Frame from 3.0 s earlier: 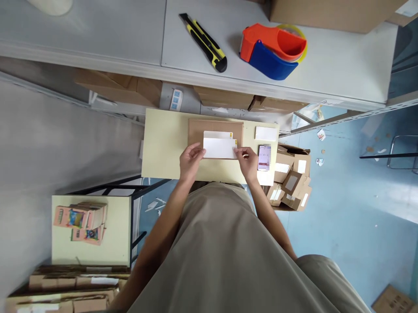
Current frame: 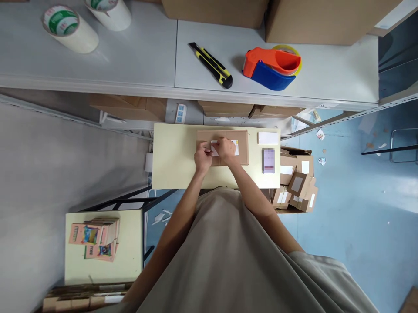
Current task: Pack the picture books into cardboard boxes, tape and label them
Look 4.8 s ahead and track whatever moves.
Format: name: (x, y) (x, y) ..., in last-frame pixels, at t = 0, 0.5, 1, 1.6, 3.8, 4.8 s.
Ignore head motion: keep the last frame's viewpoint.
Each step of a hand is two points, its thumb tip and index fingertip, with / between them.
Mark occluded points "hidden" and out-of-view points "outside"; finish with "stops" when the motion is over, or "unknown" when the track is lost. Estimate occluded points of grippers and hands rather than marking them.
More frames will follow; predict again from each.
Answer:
white shipping label: (223, 148) (224, 148) (224, 141) hidden (295, 217) (295, 217)
sealed cardboard box: (223, 147) (222, 147) (223, 150) (230, 185) (293, 220) (293, 220)
left hand: (211, 153)/(208, 144) (201, 160)/(195, 150) unknown
right hand: (213, 144)/(216, 148) (242, 160)/(241, 162) (246, 168)/(246, 156) (259, 192)/(254, 187) unknown

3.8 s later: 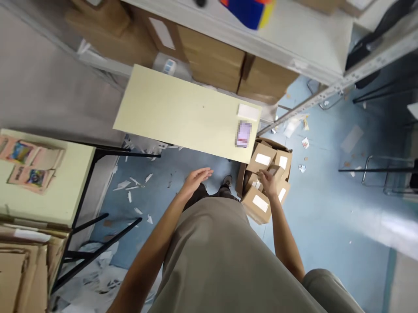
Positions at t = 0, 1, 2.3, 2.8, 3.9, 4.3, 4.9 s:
pink picture book with landscape cover: hidden outside outside outside (148, 85) (148, 87) (150, 82)
left hand: (210, 171)/(211, 170) outside (6, 166)/(22, 166) unknown

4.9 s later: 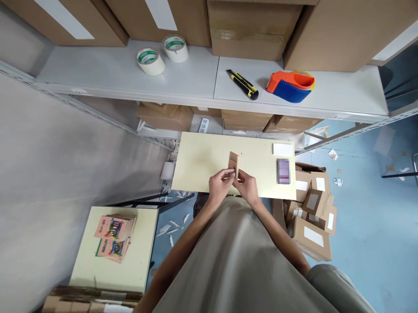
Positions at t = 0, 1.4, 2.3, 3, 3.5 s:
pink picture book with landscape cover: (233, 165) (231, 176) (233, 175) (204, 171) (190, 149)
left hand: (235, 174)/(234, 170) (219, 177)/(219, 175) (231, 184)/(231, 183) (199, 176)/(198, 170) (184, 159)/(188, 151)
right hand: (233, 176)/(230, 171) (244, 176)/(242, 171) (234, 180)/(235, 178) (211, 172)/(214, 172) (197, 155)/(199, 151)

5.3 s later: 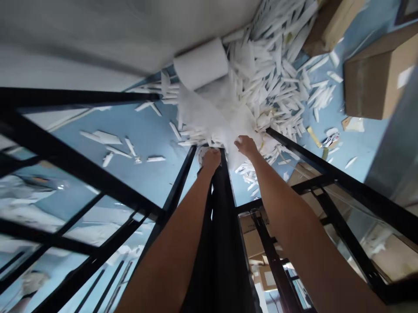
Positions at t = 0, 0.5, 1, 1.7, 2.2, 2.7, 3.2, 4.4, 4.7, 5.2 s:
pink picture book with landscape cover: hidden (411, 309) (411, 309) (411, 309) (411, 309) (411, 309) (411, 309) (407, 311) (407, 308) outside
white foam wrapping sheet: (219, 117) (242, 166) hidden hidden hidden outside outside outside outside outside
left hand: (218, 153)/(219, 153) (239, 176)/(235, 175) unknown
right hand: (234, 143)/(235, 143) (253, 187)/(265, 183) unknown

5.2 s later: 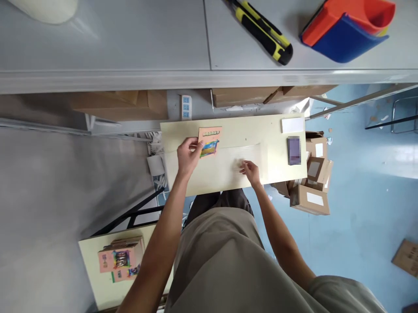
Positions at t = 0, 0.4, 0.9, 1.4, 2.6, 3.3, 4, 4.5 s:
pink picture book with landscape cover: (209, 142) (248, 164) (243, 163) (242, 162) (238, 159) (239, 155) (233, 161) (222, 160)
white foam wrapping sheet: (216, 168) (218, 166) (221, 166) (216, 166) (207, 165) (205, 162) (197, 170) (193, 169)
left hand: (204, 141)/(201, 142) (248, 161)/(243, 164) (243, 160)/(238, 162) (236, 162)/(232, 160) (231, 161)/(232, 162) (249, 169)/(236, 160) (235, 170)/(232, 165) unknown
right hand: (242, 160)/(241, 164) (265, 162)/(263, 163) (265, 166)/(265, 168) (255, 168)/(254, 171) (245, 154)/(245, 155) (243, 151)/(245, 148) (236, 155)/(228, 155) (221, 147)/(220, 146)

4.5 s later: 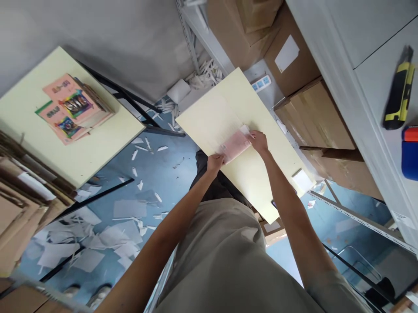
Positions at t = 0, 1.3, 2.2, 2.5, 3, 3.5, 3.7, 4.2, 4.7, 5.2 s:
pink picture book with landscape cover: (235, 145) (257, 163) stops
white foam wrapping sheet: (212, 124) (236, 136) (233, 131) stops
yellow and black utility knife: (400, 91) (400, 91) (400, 91) (394, 90) (306, 178) (261, 161) (259, 154) (258, 152) (253, 159) (235, 176)
right hand: (248, 136)/(247, 135) (258, 172)/(261, 163) outside (390, 101)/(389, 93) (301, 184)/(305, 176) (255, 165)/(263, 162) (254, 158)/(261, 153) (251, 158)/(260, 152) (246, 167)/(255, 157) (228, 186)/(237, 175)

